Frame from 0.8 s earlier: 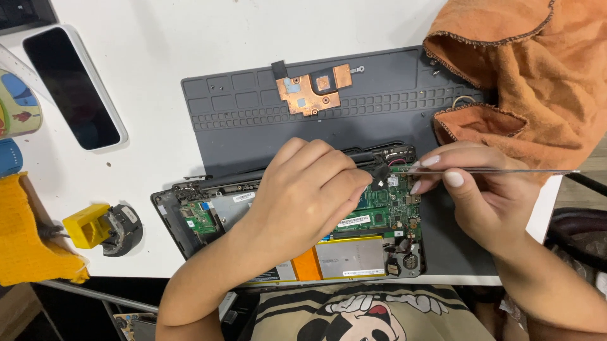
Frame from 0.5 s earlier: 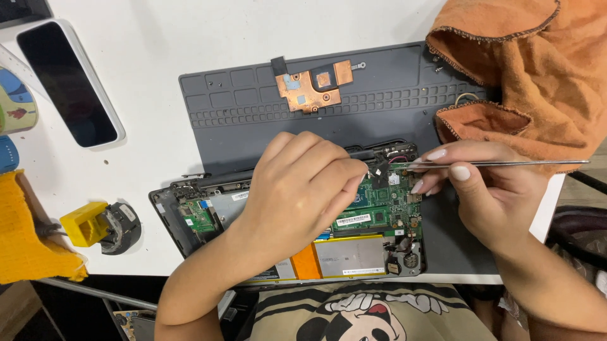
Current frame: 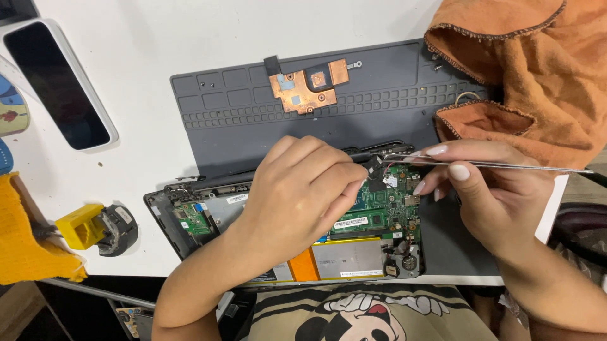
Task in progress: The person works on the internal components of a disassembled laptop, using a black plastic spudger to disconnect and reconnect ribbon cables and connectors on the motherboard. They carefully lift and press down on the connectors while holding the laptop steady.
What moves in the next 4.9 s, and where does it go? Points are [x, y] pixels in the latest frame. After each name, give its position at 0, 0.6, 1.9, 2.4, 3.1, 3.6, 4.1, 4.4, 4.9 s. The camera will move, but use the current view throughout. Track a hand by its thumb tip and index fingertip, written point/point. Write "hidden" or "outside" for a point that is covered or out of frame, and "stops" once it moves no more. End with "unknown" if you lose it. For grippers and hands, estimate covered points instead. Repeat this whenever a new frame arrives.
metal tweezers: [488, 165] [483, 165] [482, 168] [478, 168] [470, 170] [467, 166] [471, 166] [466, 172] [458, 197]
left hand: [360, 172]/[359, 178] [355, 157]/[350, 163] [368, 174]/[366, 180] [370, 176]/[372, 183] [355, 161]/[361, 176] [348, 186]/[350, 189] [357, 179]/[370, 171] [368, 169]/[363, 172] [366, 170]/[362, 172]
right hand: [455, 165]/[439, 153] [498, 158]/[466, 164] [484, 160]/[458, 168] [480, 159]/[456, 165] [452, 169]/[440, 159] [444, 164]/[429, 161] [478, 160]/[459, 160] [478, 171]/[451, 162] [437, 192]/[427, 179]

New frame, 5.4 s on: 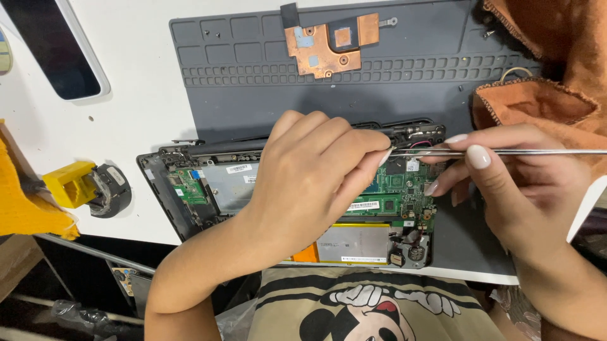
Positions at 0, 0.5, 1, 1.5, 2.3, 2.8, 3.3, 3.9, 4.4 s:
metal tweezers: [501, 152] [510, 139] [501, 139] [502, 145] [529, 151] [546, 159] [551, 168] [554, 171] [547, 156]
left hand: [382, 148]/[380, 150] [370, 156]/[370, 157] [347, 170]/[354, 167] [337, 179]/[342, 173] [375, 167]/[396, 170] [390, 156]/[409, 160] [393, 146]/[409, 151] [399, 146]/[410, 146] [403, 148]/[405, 147]
right hand: [472, 149]/[456, 144] [479, 132]/[457, 145] [479, 129]/[459, 143] [493, 135]/[479, 148] [540, 126]/[514, 145] [556, 130]/[525, 152] [563, 140]/[529, 163] [591, 128]/[542, 169] outside/[561, 148]

